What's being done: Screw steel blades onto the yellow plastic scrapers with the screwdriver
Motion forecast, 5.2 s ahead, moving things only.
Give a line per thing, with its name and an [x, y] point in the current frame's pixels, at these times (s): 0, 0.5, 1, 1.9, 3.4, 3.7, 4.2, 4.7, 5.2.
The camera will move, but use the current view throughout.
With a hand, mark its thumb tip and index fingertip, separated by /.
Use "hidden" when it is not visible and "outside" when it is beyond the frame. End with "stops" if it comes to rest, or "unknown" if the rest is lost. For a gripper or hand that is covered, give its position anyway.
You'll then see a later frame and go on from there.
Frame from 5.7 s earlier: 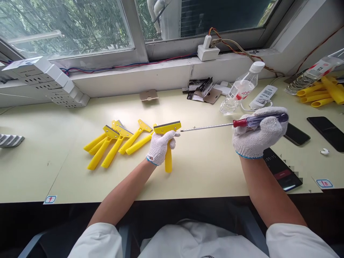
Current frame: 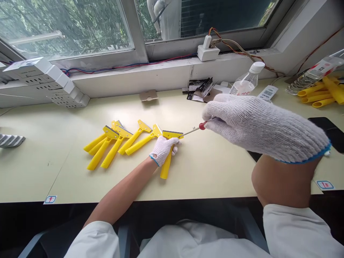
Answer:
yellow plastic scraper: [169, 151] [169, 151] [168, 150] [175, 149] [176, 150] [176, 150] [175, 153] [175, 152] [181, 139]
screwdriver with red and purple handle: hidden hidden hidden [201, 114] [206, 120] stops
left hand: [180, 140]/[180, 140] [180, 141]/[179, 141] [179, 139]/[178, 138] [179, 137]/[183, 135] [183, 142]/[183, 142] [183, 142]/[182, 142] [185, 143]/[183, 145] [185, 145]/[184, 146] [184, 153]/[188, 138]

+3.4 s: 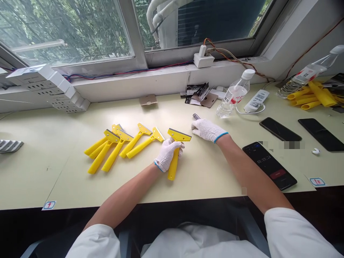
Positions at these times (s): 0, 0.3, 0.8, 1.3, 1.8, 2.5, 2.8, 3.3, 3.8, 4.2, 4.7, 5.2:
yellow plastic scraper: [176, 152] [176, 152] [175, 155] [174, 153] [180, 141] [168, 143] [169, 143] [175, 149] [176, 150] [176, 151] [178, 151] [178, 153]
screwdriver with red and purple handle: [197, 118] [197, 118] [197, 118] [197, 118] [197, 118] [197, 118] [197, 118] [197, 118] [197, 118] [197, 118] [202, 123] [222, 113]
left hand: [182, 144]/[182, 144] [182, 144]/[181, 144] [184, 145]/[182, 147] [184, 147]/[183, 148] [183, 155]/[187, 140] [175, 138]/[172, 128] [176, 138]/[171, 129] [181, 144]/[178, 134] [183, 145]/[181, 137] [182, 147]/[181, 138] [185, 145]/[182, 139] [184, 149]/[185, 141]
right hand: [194, 131]/[193, 132] [196, 132]/[195, 136] [184, 139]/[184, 141] [185, 142]/[184, 141] [186, 140]/[190, 140] [192, 132]/[190, 130] [192, 135]/[190, 134] [186, 133]/[187, 133] [185, 134]/[187, 134] [185, 134]/[189, 132] [199, 125]/[202, 122] [227, 101]/[230, 103]

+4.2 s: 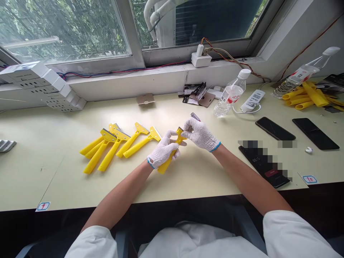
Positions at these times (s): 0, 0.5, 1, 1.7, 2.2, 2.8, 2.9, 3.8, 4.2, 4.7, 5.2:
screwdriver with red and purple handle: [198, 120] [199, 122] [219, 112] [210, 117] [204, 117] [185, 112] [184, 114] [200, 119] stops
right hand: [183, 134]/[186, 131] [196, 125]/[200, 122] [223, 100]/[227, 102] [210, 110]/[215, 109] [204, 113]/[206, 110] [181, 117]/[181, 91] [182, 114]/[180, 95] [200, 109]/[204, 110] [201, 112]/[204, 113] [200, 114]/[203, 117] unknown

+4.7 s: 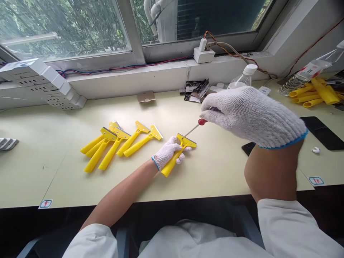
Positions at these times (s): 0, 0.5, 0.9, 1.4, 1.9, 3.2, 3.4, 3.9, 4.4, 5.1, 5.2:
yellow plastic scraper: [177, 153] [176, 153] [176, 153] [176, 154] [177, 153] [176, 154] [176, 155] [177, 154] [177, 155] [171, 145] [169, 143]
screwdriver with red and purple handle: [202, 122] [202, 121] [202, 121] [199, 121] [201, 119] [204, 118] [205, 118] [208, 119] [212, 123] [203, 137] [205, 133]
left hand: [183, 150]/[180, 143] [183, 150]/[179, 142] [182, 150]/[179, 143] [182, 150]/[179, 143] [183, 150]/[180, 142] [183, 151]/[182, 143] [183, 150]/[181, 144] [184, 151]/[183, 144] [184, 149]/[182, 142] [177, 142]/[175, 128] [175, 141]/[174, 127]

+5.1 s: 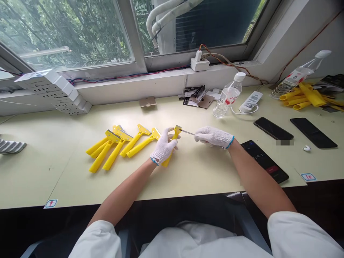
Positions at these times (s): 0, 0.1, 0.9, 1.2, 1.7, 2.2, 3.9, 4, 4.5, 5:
yellow plastic scraper: [171, 145] [170, 144] [171, 134] [171, 133] [165, 137] [162, 137] [171, 121] [171, 121] [171, 121] hidden
screwdriver with red and purple handle: [201, 137] [202, 134] [207, 136] [207, 136] [207, 136] [207, 136] [207, 136] [207, 136] [210, 135] [239, 103]
yellow plastic scraper: [117, 151] [117, 151] [117, 151] [117, 151] [117, 151] hidden [141, 122] stops
yellow plastic scraper: [103, 153] [103, 153] [103, 153] [103, 153] [103, 153] hidden [123, 127] [121, 123] [160, 123] [169, 138]
yellow plastic scraper: [98, 145] [98, 145] [98, 145] [98, 145] [98, 145] hidden [142, 114] stops
left hand: [177, 143]/[175, 130] [176, 142]/[174, 129] [168, 137]/[173, 133] [173, 140]/[177, 135] [153, 136]/[153, 128] unknown
right hand: [196, 139]/[200, 143] [196, 135]/[198, 139] [184, 134]/[183, 128] [178, 138]/[176, 130] [178, 144]/[174, 131] [174, 148]/[169, 134] [174, 138]/[174, 131] [176, 136]/[176, 128] [208, 138]/[211, 137] [241, 99]/[241, 100]

